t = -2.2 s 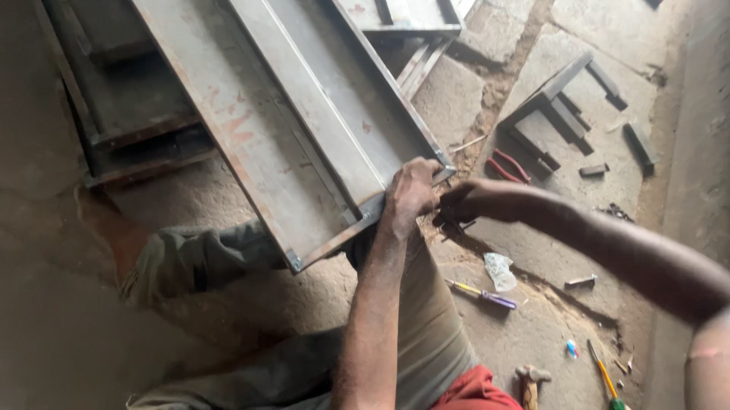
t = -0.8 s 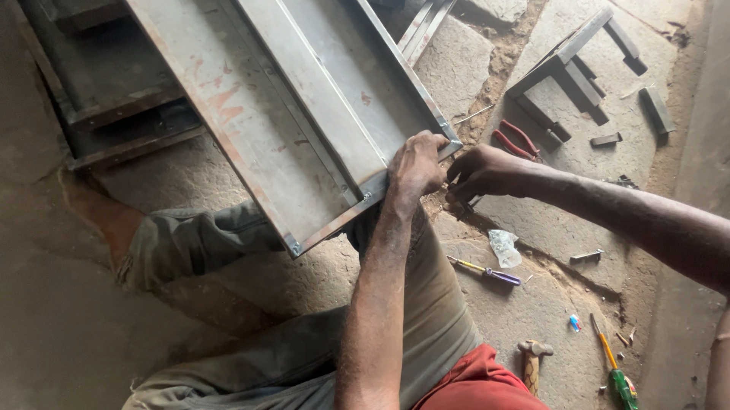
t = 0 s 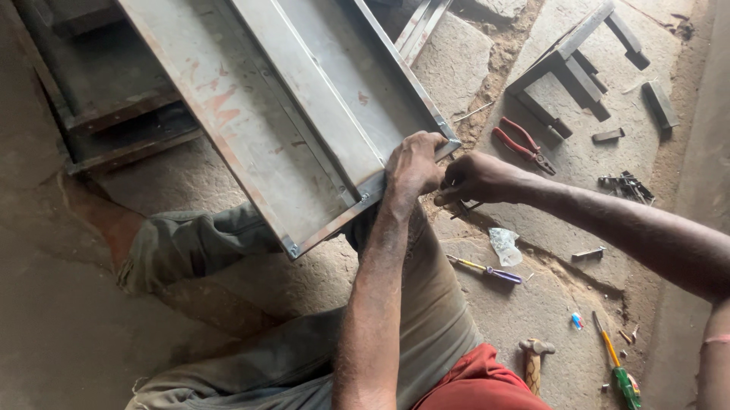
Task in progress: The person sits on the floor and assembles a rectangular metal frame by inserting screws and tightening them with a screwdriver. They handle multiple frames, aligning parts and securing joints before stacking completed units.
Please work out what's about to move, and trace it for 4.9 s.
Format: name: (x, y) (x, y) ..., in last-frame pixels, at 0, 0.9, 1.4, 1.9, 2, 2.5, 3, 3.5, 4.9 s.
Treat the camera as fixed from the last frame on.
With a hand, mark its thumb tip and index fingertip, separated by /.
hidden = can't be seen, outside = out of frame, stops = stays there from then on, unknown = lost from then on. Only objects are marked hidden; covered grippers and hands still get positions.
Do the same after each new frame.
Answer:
rectangular metal frame panel: (282, 68) (284, 70) (280, 78) (303, 136) (311, 142) (322, 150) (311, 150) (307, 152) (281, 153)
metal T-handle tap wrench: (459, 203) (456, 197) (462, 203) (429, 245) stops
small plastic bag of screws: (505, 246) (505, 246) (505, 246) (505, 246) (505, 246) (505, 246) (509, 218) stops
left hand: (444, 169)/(444, 149) (436, 171)/(446, 146) (430, 169)/(443, 147) (412, 156)/(434, 135) (411, 157)/(434, 135) (406, 159)/(430, 138) (403, 160)/(410, 150) (403, 161)/(410, 148) (405, 165)/(410, 141)
right hand: (449, 195)/(453, 193) (446, 200)/(442, 196) (451, 201)/(460, 199) (485, 216)/(485, 213) (513, 227)/(513, 225) (509, 241)/(510, 236) (507, 238)/(511, 239) (497, 241)/(500, 236) (497, 231)/(490, 224)

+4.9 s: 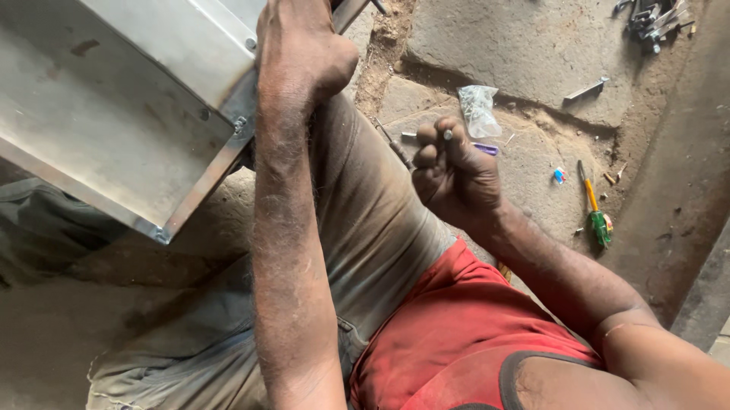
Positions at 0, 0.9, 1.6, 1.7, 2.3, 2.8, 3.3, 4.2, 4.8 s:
rectangular metal frame panel: (120, 74) (141, 93) (148, 98) (146, 102) (145, 111) (143, 115) (139, 110) (125, 93) (129, 91)
small plastic bag of screws: (479, 109) (479, 109) (479, 109) (479, 109) (468, 104) (466, 103) (467, 102) (472, 128) (472, 128)
small silver screw: hidden hidden hidden hidden hidden hidden hidden (461, 185) (457, 171)
left hand: (325, 50)/(326, 7) (319, 49)/(320, 37) (311, 53)/(317, 37) (311, 54)/(317, 37) (311, 57)/(317, 37) (312, 57)/(318, 36) (311, 56)/(317, 31) (325, 52)/(331, 24) (321, 58)/(328, 35)
right hand: (461, 132)/(452, 125) (455, 150)/(444, 142) (481, 122)/(482, 117) (478, 122)/(480, 112) (474, 121)/(481, 118) (476, 118)/(476, 116) (475, 117)/(475, 111) (465, 192)/(463, 176) (460, 181)/(456, 160)

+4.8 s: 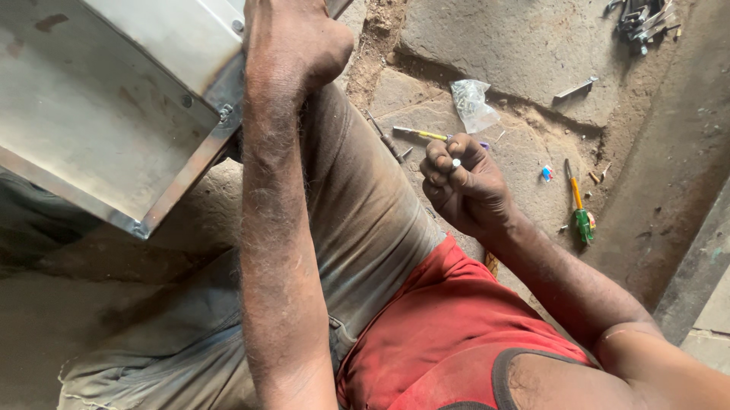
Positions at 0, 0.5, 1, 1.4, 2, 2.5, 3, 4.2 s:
rectangular metal frame panel: (112, 71) (103, 47) outside outside outside outside outside outside
small silver screw: (456, 163) (403, 102) (348, 39) hidden hidden hidden hidden hidden
left hand: (317, 42)/(324, 18) (350, 31)/outside outside outside outside outside outside outside
right hand: (459, 173)/(455, 151) (394, 87)/(391, 72) (346, 54)/(356, 44) (350, 49)/(351, 34) (349, 48)/(349, 45) (356, 45)/(346, 56) (357, 44)/(345, 67) (357, 45)/(345, 66)

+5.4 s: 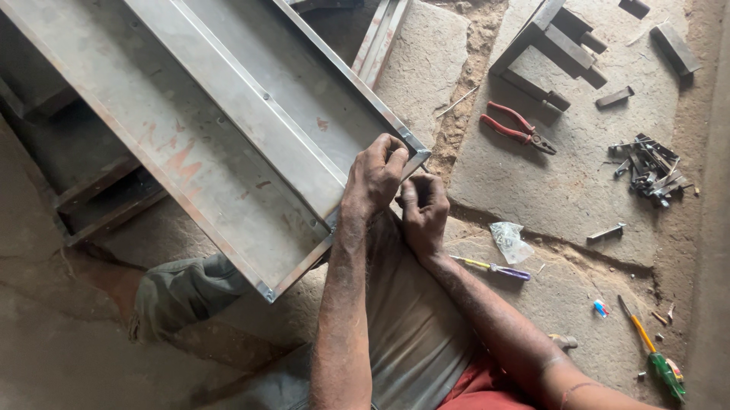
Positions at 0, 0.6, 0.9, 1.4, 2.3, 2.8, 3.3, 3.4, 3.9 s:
rectangular metal frame panel: (225, 100) (223, 99) (222, 99) (222, 97) (221, 101) (223, 97) (306, 173) (310, 174) (301, 173)
left hand: (399, 149)/(400, 152) (399, 150)/(400, 154) (399, 150)/(399, 153) (399, 151)/(399, 153) (398, 151)/(399, 153) (397, 150)/(398, 152) (398, 158)/(398, 149) (401, 166)/(401, 148) (402, 184)/(414, 156)
right hand: (408, 182)/(406, 186) (409, 183)/(406, 187) (407, 183)/(401, 192) (406, 184)/(403, 188) (404, 186)/(406, 186) (407, 183)/(406, 185) (443, 191)/(434, 197) (460, 219)/(462, 217) (497, 271)/(497, 268)

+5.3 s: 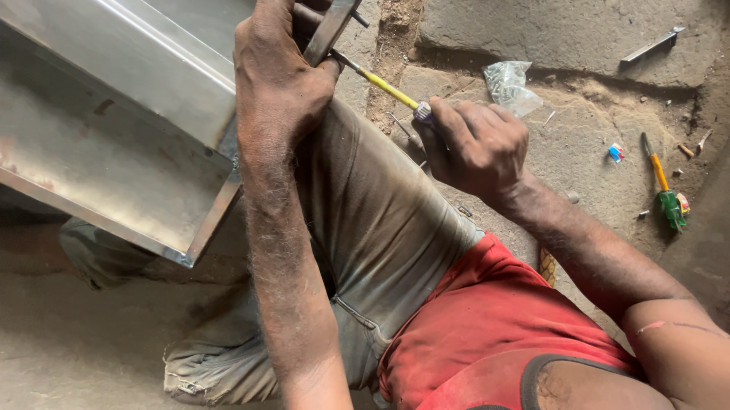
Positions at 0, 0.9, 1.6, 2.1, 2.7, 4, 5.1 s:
rectangular metal frame panel: (120, 91) (103, 96) (104, 100) (108, 100) (112, 98) (100, 102) outside
yellow screwdriver with purple handle: (411, 104) (402, 109) (405, 107) (408, 110) (407, 110) (403, 113) (395, 107)
left hand: (328, 51)/(315, 15) (322, 51)/(310, 3) (327, 50)/(311, 5) (331, 51)/(312, 9) (326, 49)/(309, 19) (323, 43)/(314, 20) (332, 77)/(323, 43)
right hand: (418, 125)/(430, 103) (409, 130)/(424, 107) (414, 124)/(427, 103) (417, 128)/(427, 105) (412, 129)/(424, 106) (420, 128)/(420, 120) (414, 107)/(401, 108)

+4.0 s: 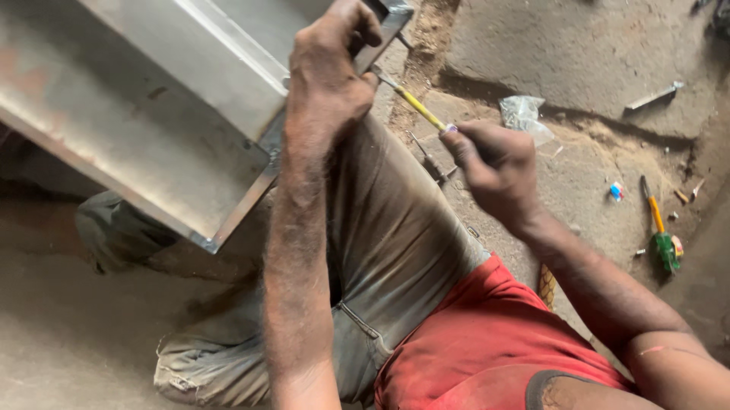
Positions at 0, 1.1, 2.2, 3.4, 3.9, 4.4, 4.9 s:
rectangular metal frame panel: (165, 74) outside outside outside outside outside outside
yellow screwdriver with purple handle: (437, 123) (427, 119) (427, 126) (420, 116) (419, 117) (419, 115) (417, 111)
left hand: (373, 51)/(371, 29) (377, 82)/(375, 50) (353, 74)/(360, 46) (356, 73)/(365, 46) (359, 77)/(369, 37) stops
right hand: (453, 138)/(452, 131) (447, 119)/(433, 119) (444, 119)/(427, 117) (430, 138)/(434, 116) (427, 141)/(431, 121) (429, 136)/(430, 116) (428, 132)/(430, 114)

